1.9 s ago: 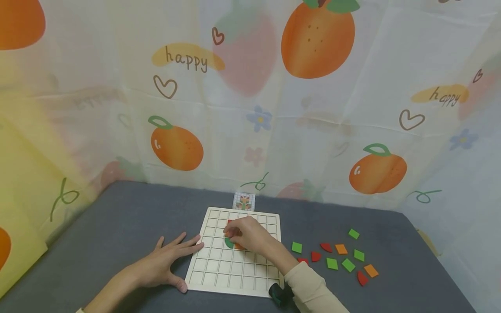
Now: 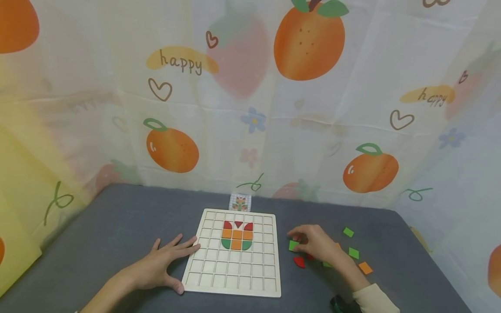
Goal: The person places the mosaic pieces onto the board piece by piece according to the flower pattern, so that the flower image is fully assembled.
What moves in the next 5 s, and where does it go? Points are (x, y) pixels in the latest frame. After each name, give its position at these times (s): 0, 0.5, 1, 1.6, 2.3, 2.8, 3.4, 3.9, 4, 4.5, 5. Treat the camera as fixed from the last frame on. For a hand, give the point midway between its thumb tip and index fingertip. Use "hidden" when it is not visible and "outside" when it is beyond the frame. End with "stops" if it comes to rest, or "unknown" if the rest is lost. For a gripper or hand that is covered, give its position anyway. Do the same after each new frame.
green square tile: (294, 246) (286, 242) (267, 240) (242, 249) (235, 256) stops
right hand: (285, 242) (278, 235) (260, 236) (235, 243) (227, 249) (227, 249) (229, 248) (248, 240) (254, 240) (280, 254) (292, 258)

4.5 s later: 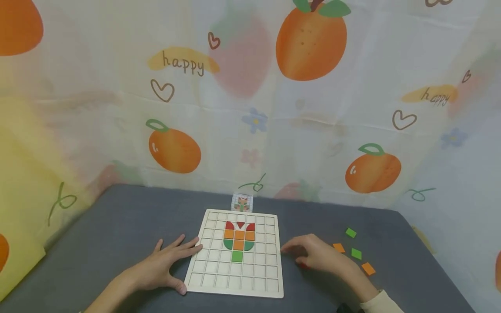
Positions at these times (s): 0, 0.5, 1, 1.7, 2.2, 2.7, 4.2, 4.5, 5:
red quarter-circle tile: (302, 264) (305, 262) (294, 254) (265, 253) (251, 256) stops
right hand: (282, 254) (294, 258) (285, 248) (258, 247) (245, 249) (243, 252) (262, 246) (285, 244) (307, 251)

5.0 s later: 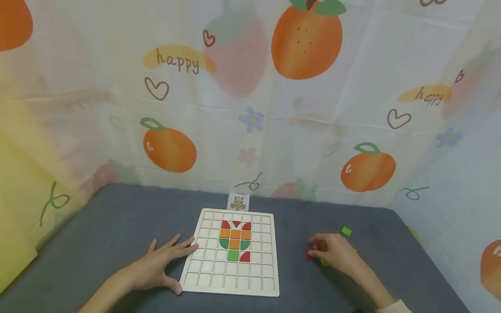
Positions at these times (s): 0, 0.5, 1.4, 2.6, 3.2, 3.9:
red quarter-circle tile: (310, 256) (309, 253) (291, 244) (248, 243) (229, 248) (221, 255)
right hand: (302, 249) (299, 252) (281, 242) (240, 239) (219, 245) (211, 249)

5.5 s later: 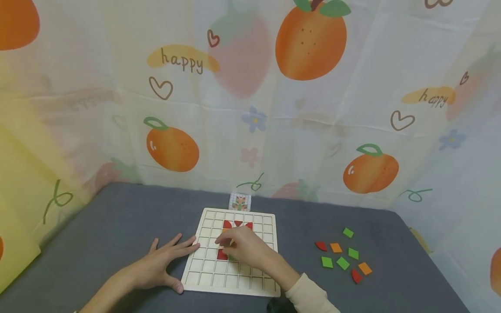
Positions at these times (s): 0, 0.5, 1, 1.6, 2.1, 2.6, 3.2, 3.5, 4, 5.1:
green square tile: (348, 233) (348, 233) (348, 233) (348, 233) (347, 232) (346, 234) (331, 233) (319, 234) (301, 244) (267, 255)
right hand: (215, 246) (248, 242) (293, 225) (337, 223) (340, 229) (340, 229) (324, 226) (312, 229) (296, 237) (261, 248)

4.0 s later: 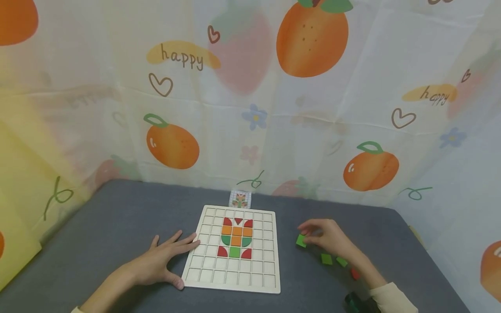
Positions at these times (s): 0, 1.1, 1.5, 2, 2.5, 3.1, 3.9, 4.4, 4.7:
green square tile: (301, 241) (267, 252) (260, 253) stops
right hand: (296, 235) (261, 245) (253, 246) (250, 248) (250, 247) (275, 240) (334, 240) (346, 248) (346, 248)

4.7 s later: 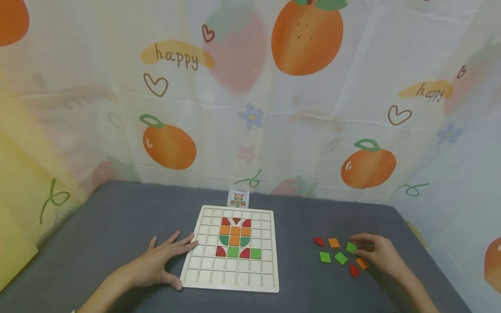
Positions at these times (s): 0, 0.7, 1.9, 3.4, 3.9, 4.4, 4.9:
green square tile: (352, 248) (343, 243) (287, 236) (243, 238) (225, 239) (213, 245) (209, 250)
right hand: (345, 246) (337, 237) (281, 230) (238, 232) (223, 232) (207, 238) (204, 243)

